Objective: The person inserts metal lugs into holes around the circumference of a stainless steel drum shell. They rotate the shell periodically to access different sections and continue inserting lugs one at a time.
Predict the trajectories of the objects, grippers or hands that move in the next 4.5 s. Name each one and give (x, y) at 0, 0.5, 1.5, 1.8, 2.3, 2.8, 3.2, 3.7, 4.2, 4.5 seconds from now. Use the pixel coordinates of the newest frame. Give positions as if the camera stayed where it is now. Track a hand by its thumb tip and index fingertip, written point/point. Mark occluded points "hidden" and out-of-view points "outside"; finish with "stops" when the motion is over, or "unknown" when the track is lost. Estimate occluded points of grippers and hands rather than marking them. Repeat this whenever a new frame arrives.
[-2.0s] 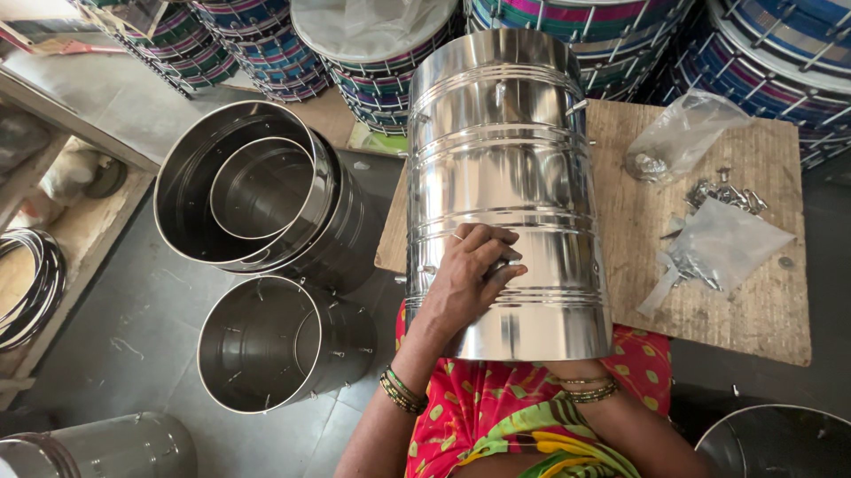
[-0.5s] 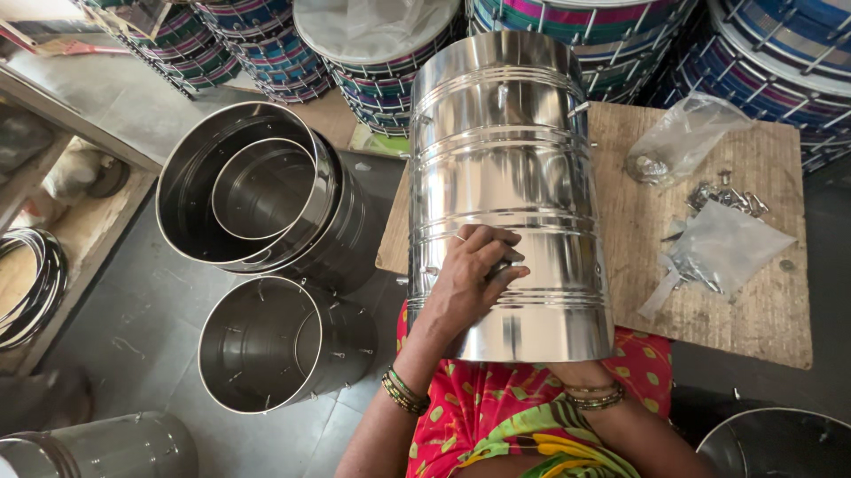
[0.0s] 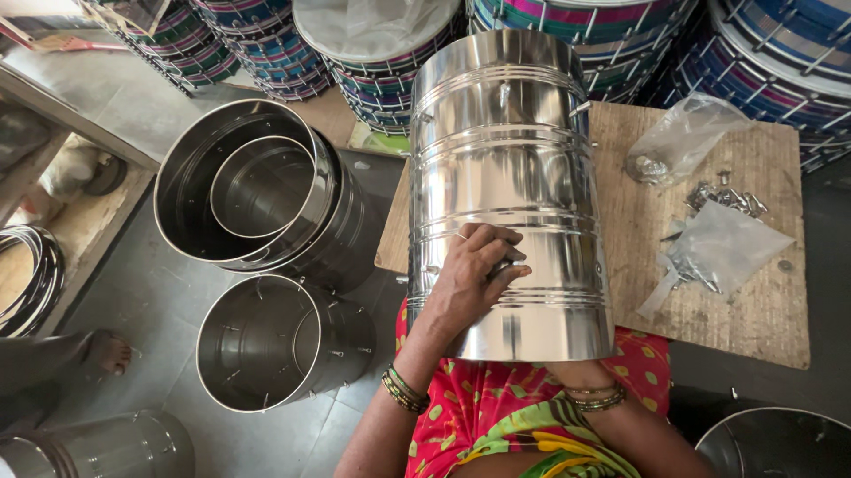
right hand: (520, 322)/(522, 297) (517, 323)/(515, 301) (516, 321)/(514, 295) (527, 315)/(518, 293) (554, 300)/(530, 287) (551, 305)/(530, 293) (550, 307)/(529, 295) (540, 313)/(525, 299) (531, 317)/(521, 302) (533, 317)/(525, 299)

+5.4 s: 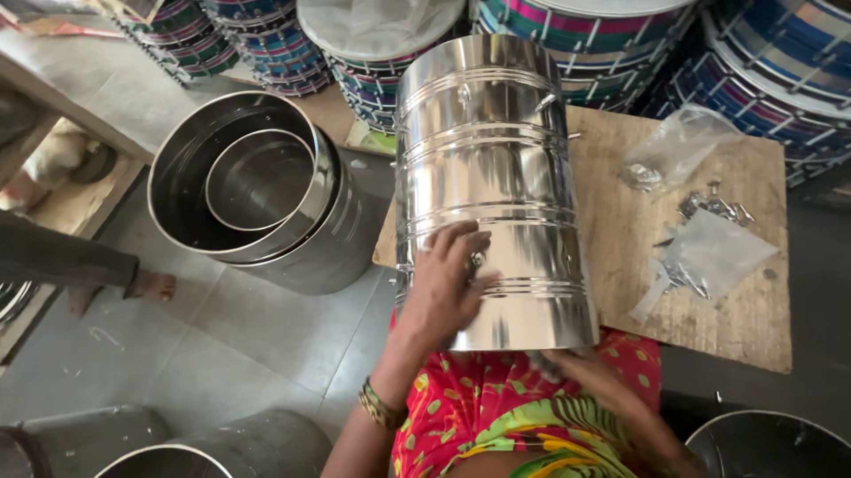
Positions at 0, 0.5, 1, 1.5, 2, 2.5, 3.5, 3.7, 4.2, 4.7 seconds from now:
stainless steel drum shell: (489, 195) (488, 186) (508, 203) (530, 200) (553, 190) (574, 185) (555, 187) (546, 198) (530, 200) (513, 194)
small metal lug: (476, 260) (431, 267) stops
small metal lug: hidden hidden hidden hidden hidden hidden (709, 294) (684, 272) (522, 279) (502, 281)
left hand: (504, 282)/(486, 238) (484, 328)/(506, 260) (451, 335)/(471, 278) (433, 330)/(440, 273) (535, 340)/(505, 253) (534, 318)/(515, 256) (536, 320)/(517, 255) (537, 316)/(516, 256) (506, 290)/(503, 271) (497, 286)/(495, 279)
right hand: (543, 344)/(536, 353) (588, 304)/(595, 273) (600, 308)/(613, 275) (613, 339)/(624, 284) (623, 347)/(643, 290) (681, 345)/(691, 325) (696, 295)/(702, 287) (681, 280)/(683, 273) (532, 285)/(529, 274) (529, 285)/(521, 280)

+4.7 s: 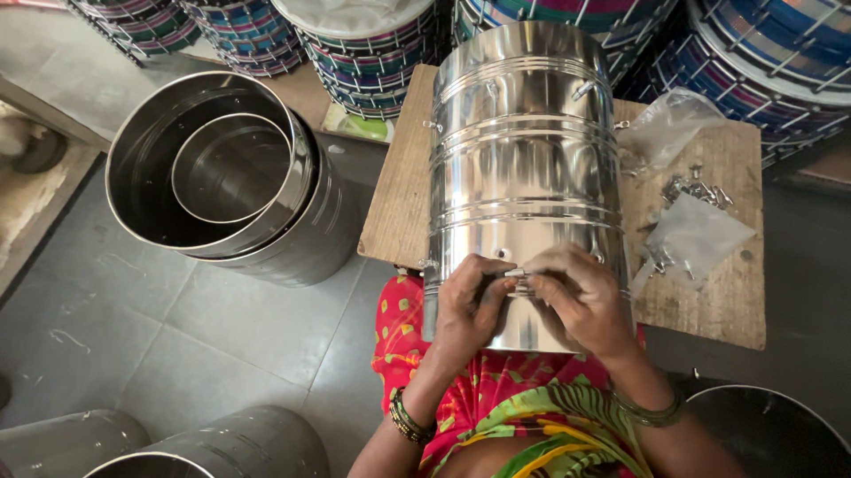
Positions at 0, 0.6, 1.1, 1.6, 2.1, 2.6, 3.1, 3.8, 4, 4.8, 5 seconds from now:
small metal lug: (513, 274) (516, 273) (518, 274) (514, 272) (516, 270) (516, 268) (514, 268) (516, 270) (511, 267) (510, 268) (495, 259)
left hand: (509, 279)/(507, 271) (508, 279)/(505, 271) (510, 280)/(507, 271) (509, 279)/(505, 268) (510, 278)/(505, 266) (509, 277)/(505, 267) (509, 276)/(504, 264) (508, 277)/(504, 268) (504, 273)/(500, 263) (505, 275)/(499, 266) (490, 266)/(486, 257)
right hand: (540, 276)/(532, 272) (534, 280)/(528, 270) (544, 277)/(538, 262) (544, 277)/(535, 264) (543, 271)/(536, 255) (548, 270)/(536, 259) (545, 276)/(538, 257) (542, 271)/(537, 262) (541, 276)/(536, 260) (539, 268)/(532, 258) (549, 265)/(542, 257)

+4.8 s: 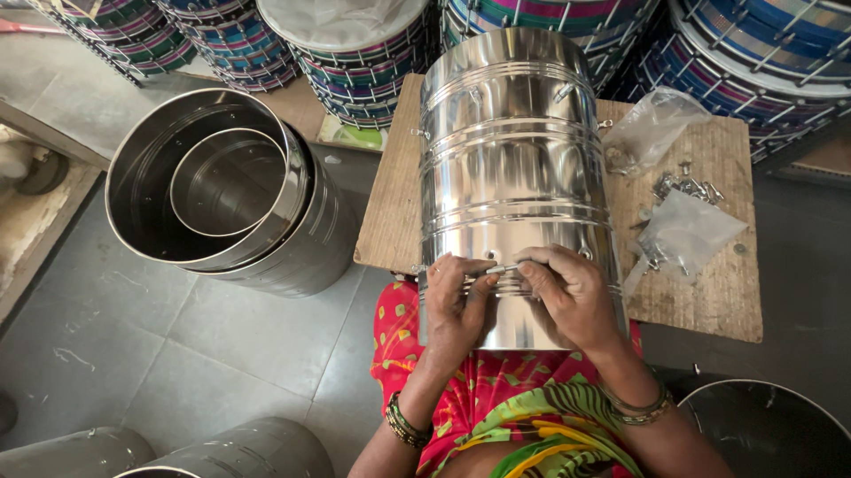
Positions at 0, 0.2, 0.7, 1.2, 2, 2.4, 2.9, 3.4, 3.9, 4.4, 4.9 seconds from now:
stainless steel drum shell: (515, 189) (511, 189) (521, 187) (528, 191) (516, 191) (519, 190) (517, 194) (517, 198) (523, 198) stops
small metal lug: (497, 270) (482, 262) (481, 254) (489, 251) (479, 245) (480, 248) (483, 248) (481, 249) (482, 253) stops
left hand: (492, 278)/(486, 269) (478, 269)/(473, 260) (476, 255)/(472, 255) (485, 252)/(482, 250) (488, 249)/(478, 237) (494, 253)/(486, 240) (492, 253)/(486, 242) (494, 255)/(484, 245) (494, 262)/(484, 252) stops
right hand: (526, 269)/(519, 259) (535, 265)/(528, 258) (540, 260)/(535, 251) (555, 280)/(546, 275) (514, 296)/(517, 284) (514, 298)/(518, 280) (516, 298)/(521, 273) (525, 301)/(530, 280) stops

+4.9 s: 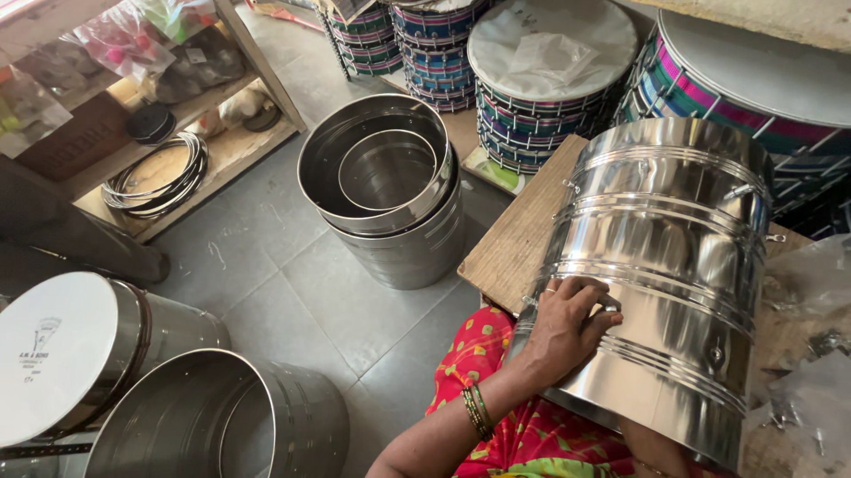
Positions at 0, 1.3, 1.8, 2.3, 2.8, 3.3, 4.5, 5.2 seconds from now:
stainless steel drum shell: (660, 276) (658, 282) (657, 268) (660, 261) (668, 262) (674, 266) (669, 263) (724, 263)
small metal lug: (606, 305) (610, 312) (614, 304) (617, 302) (620, 303) hidden (539, 292) (539, 292)
left hand: (617, 319)/(608, 302) (625, 325)/(614, 308) (621, 314)/(616, 300) (625, 313)/(622, 299) (628, 312)/(627, 300) (644, 386)/(652, 325) (541, 346)/(554, 315) (657, 379)/(649, 306)
right hand: (612, 372)/(624, 358) (600, 352)/(614, 336) (613, 373)/(630, 351) (660, 383)/(638, 360) (647, 371)/(642, 347) (642, 429)/(626, 433) (727, 439)/(771, 388) outside/(760, 445)

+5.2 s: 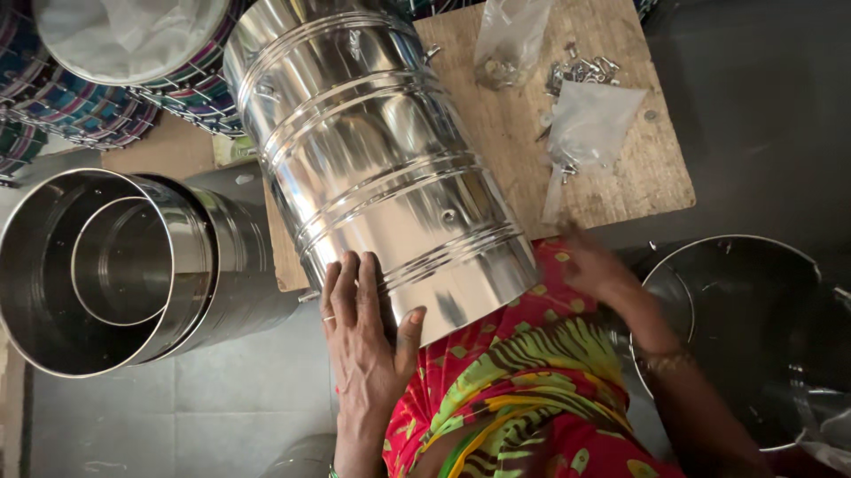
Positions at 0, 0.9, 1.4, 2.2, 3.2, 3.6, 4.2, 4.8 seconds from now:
stainless steel drum shell: (379, 166) (362, 193) (350, 194) (331, 196) (337, 192) (336, 192) stops
small metal lug: hidden hidden (573, 185) (381, 297) stops
left hand: (419, 308)/(364, 257) (408, 307)/(362, 265) (385, 305)/(351, 275) (386, 307)/(372, 285) (382, 307)/(370, 287) stops
right hand: (565, 269)/(557, 221) (569, 184)/(581, 182) (586, 196)/(590, 191) (405, 287)/(399, 277) (402, 293)/(394, 280) (406, 295)/(397, 286) (401, 289)/(393, 278) (405, 287)/(395, 278)

